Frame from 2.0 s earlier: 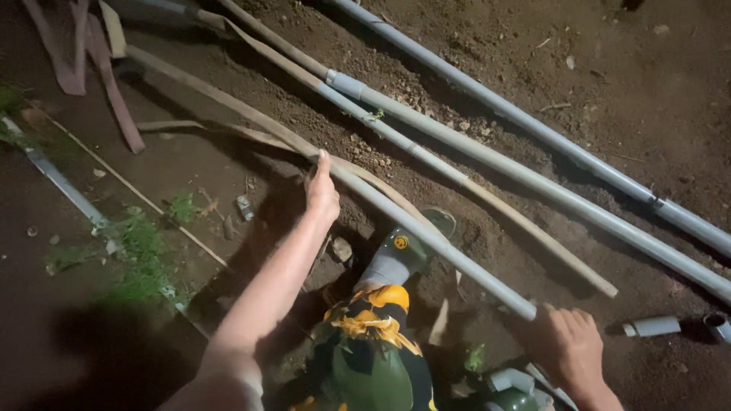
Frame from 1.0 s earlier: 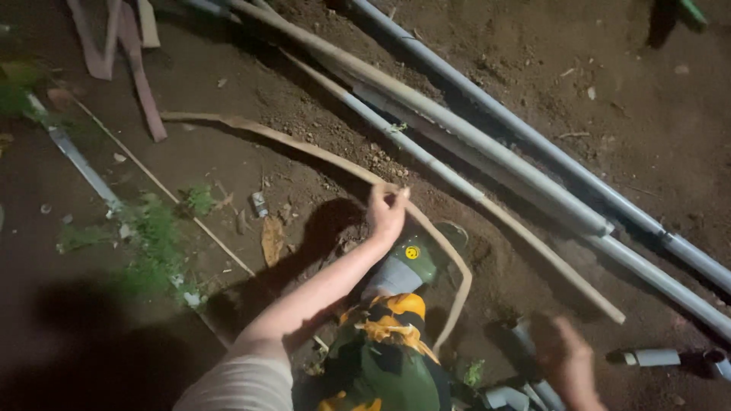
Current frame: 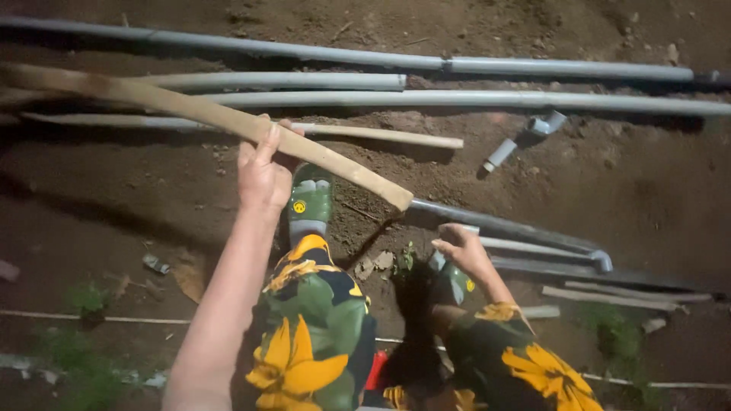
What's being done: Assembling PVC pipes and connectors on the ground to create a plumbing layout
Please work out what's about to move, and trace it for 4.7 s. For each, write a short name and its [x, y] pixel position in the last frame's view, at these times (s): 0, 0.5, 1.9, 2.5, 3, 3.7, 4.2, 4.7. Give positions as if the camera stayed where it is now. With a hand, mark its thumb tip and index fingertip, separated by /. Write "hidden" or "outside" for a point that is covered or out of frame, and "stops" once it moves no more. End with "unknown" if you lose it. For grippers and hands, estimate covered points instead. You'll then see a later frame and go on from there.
flat tan hose: [217, 116] [236, 140] [264, 102] [227, 115] [265, 183] [283, 176] [298, 168] [305, 169]
thin grey pipe with elbow end: [537, 249] [537, 249] [537, 249] [537, 249] [528, 249] [560, 302] [573, 320] [575, 323]
left hand: [275, 127]/[265, 121] [243, 128]/[244, 120] [202, 132]/[215, 142] [186, 137]/[203, 151] [273, 181]/[272, 198] [246, 183]/[265, 173] [260, 174]/[284, 170] [265, 181]/[278, 169]
right hand: [435, 243]/[441, 227] [471, 260]/[476, 257] [508, 266]/[497, 279] [485, 243]/[504, 245] [498, 225]/[509, 249] [529, 292]/[530, 300] [532, 301]/[553, 308] [552, 308]/[554, 305]

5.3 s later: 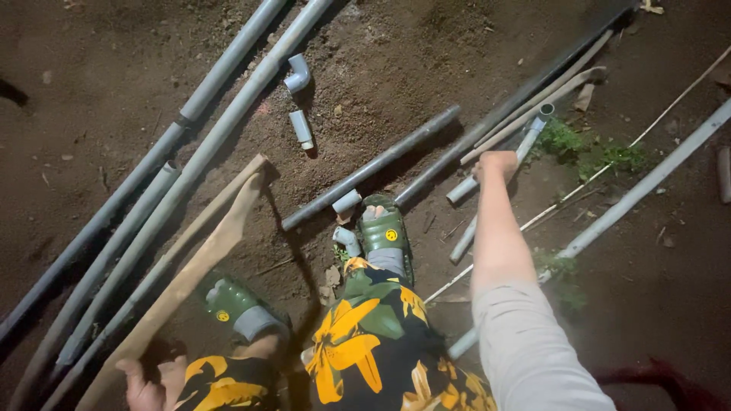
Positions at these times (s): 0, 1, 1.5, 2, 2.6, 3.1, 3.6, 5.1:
flat tan hose: [166, 306] [161, 304] [106, 306] outside outside outside outside [24, 277]
hacksaw blade: hidden hidden [511, 135] [483, 121] [432, 48] [368, 10] [392, 5] [356, 57]
straight grey PVC connector: [302, 129] [302, 129] [302, 129] [302, 129] [302, 129] [302, 129] [302, 129] [272, 168]
left hand: [120, 361]/[139, 329] [115, 357]/[137, 326] [36, 364]/[64, 325] outside outside/[16, 239] outside outside [240, 240]/[225, 215]
right hand: [487, 163]/[488, 157] [472, 145]/[491, 144] [457, 184]/[464, 180] [439, 191]/[453, 185] [409, 134]/[420, 131] [382, 70]/[389, 63] [412, 59]/[429, 38] [286, 185]/[270, 155]

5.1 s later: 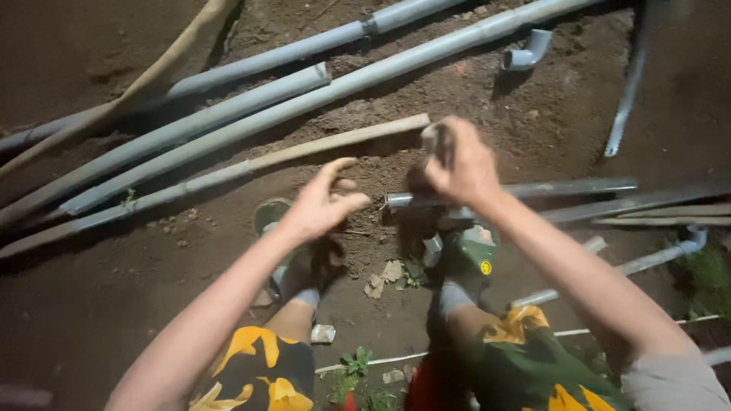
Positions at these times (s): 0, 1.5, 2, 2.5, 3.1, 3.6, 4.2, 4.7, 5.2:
straight grey PVC connector: [434, 139] [351, 193] [365, 200] [377, 204] [379, 203] [375, 202] [381, 205] stops
dark grey PVC pipe: [512, 191] [521, 196] [515, 195] [516, 196] [514, 194] [513, 215] [531, 200] [520, 200] [520, 200]
left hand: [363, 200]/[350, 160] [355, 194]/[345, 187] [365, 207]/[359, 185] [380, 213]/[375, 190] [387, 215]/[383, 191] [370, 205]/[369, 195] [383, 220]/[382, 192] [375, 217]/[370, 189] [375, 224]/[373, 198]
right hand: [432, 166]/[440, 125] [394, 196]/[397, 189] [439, 207]/[434, 184] [441, 214]/[434, 188] [440, 206]/[425, 187] [434, 214]/[421, 190] [442, 222]/[428, 189] [467, 214]/[444, 188] [582, 337]/[557, 250]

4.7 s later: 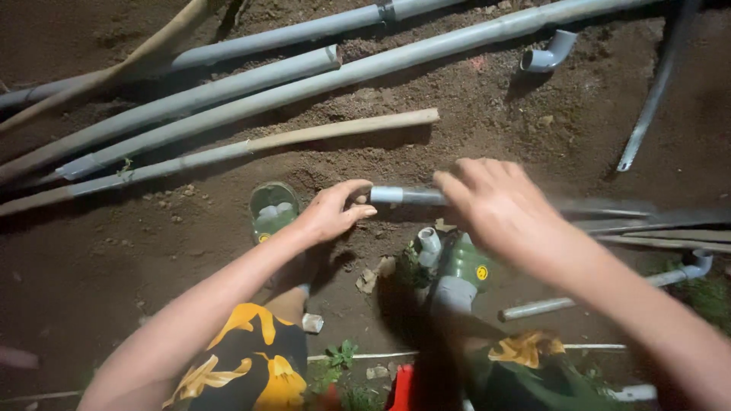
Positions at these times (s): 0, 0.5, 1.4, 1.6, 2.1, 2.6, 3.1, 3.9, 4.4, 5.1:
straight grey PVC connector: [386, 195] [382, 195] [382, 195] [382, 195] [386, 196] [389, 197] [389, 207] [387, 215] [416, 161] [420, 201]
dark grey PVC pipe: [548, 205] [548, 205] [548, 205] [548, 205] [548, 205] [516, 207] [515, 212] [523, 217] [579, 144] [554, 211]
small blue-grey PVC elbow: [549, 55] [549, 55] [546, 54] [545, 56] [361, 204] [342, 214] [346, 209] [363, 214] [352, 205] [356, 197]
larger grey PVC elbow: [428, 245] [428, 245] [428, 245] [428, 245] [428, 245] [428, 245] [428, 245] [428, 245] [428, 245] [400, 223]
left hand: [373, 212]/[371, 183] [373, 219]/[373, 192] [375, 231]/[374, 208] [372, 232]/[372, 209] [357, 210]/[357, 190] [351, 227]/[343, 211] [355, 223]/[351, 202] [377, 233]/[373, 209] [363, 220]/[361, 192] [371, 223]/[366, 186]
right hand: [467, 217]/[447, 188] [574, 356]/[557, 263] [536, 96]/[542, 39] [541, 86]/[543, 53] [389, 221]/[389, 186] [423, 215]/[422, 186] [421, 223]/[410, 196] [411, 228]/[403, 205] [438, 172]/[426, 151] [413, 240]/[414, 223]

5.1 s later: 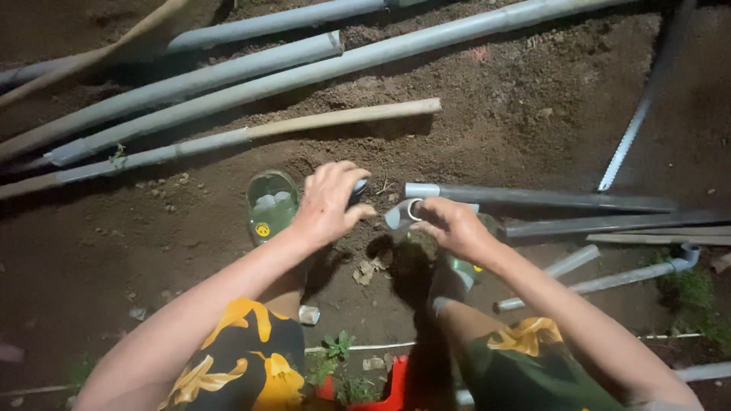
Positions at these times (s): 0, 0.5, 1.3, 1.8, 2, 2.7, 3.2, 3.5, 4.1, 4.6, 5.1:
straight grey PVC connector: [421, 191] [421, 190] [397, 207] [365, 166] [354, 157] [336, 159] stops
dark grey PVC pipe: [554, 200] [553, 198] [525, 206] [525, 197] [523, 197] [520, 200] [519, 204] [522, 208] [567, 234] [572, 262] [584, 225]
small blue-grey PVC elbow: [359, 185] hidden hidden [334, 216] stops
larger grey PVC elbow: [402, 212] [367, 191] [359, 186] [318, 154] [309, 150] [377, 198] [382, 201] [386, 206] [384, 208] [387, 228] [374, 175]
left hand: [373, 212]/[368, 174] [373, 216]/[366, 184] [380, 216]/[372, 189] [345, 173]/[333, 159] [334, 164]/[322, 149] [380, 213]/[378, 182] [385, 216]/[383, 182] [388, 220]/[388, 189] [390, 224]/[393, 191] [393, 243]/[399, 208] [395, 177]/[381, 160]
right hand: [414, 229]/[416, 213] [439, 208]/[441, 176] [411, 223]/[409, 189] [418, 202]/[417, 175] [418, 200]/[418, 173] [420, 208]/[417, 179] [419, 215]/[413, 189] [427, 226]/[425, 196] [437, 222]/[438, 209] [444, 239]/[441, 230] [432, 226]/[442, 203]

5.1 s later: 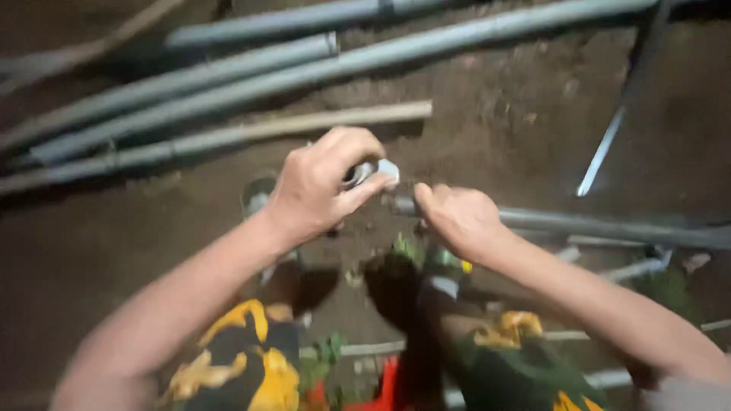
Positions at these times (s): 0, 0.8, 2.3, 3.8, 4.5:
dark grey PVC pipe: [565, 226] [444, 161] [492, 201] [81, 311] [23, 358]
larger grey PVC elbow: [372, 174] [361, 151] hidden hidden hidden
left hand: [392, 176]/[379, 160] [361, 166]/[355, 134] unknown
right hand: [423, 228]/[433, 205] [430, 183]/[437, 138] unknown

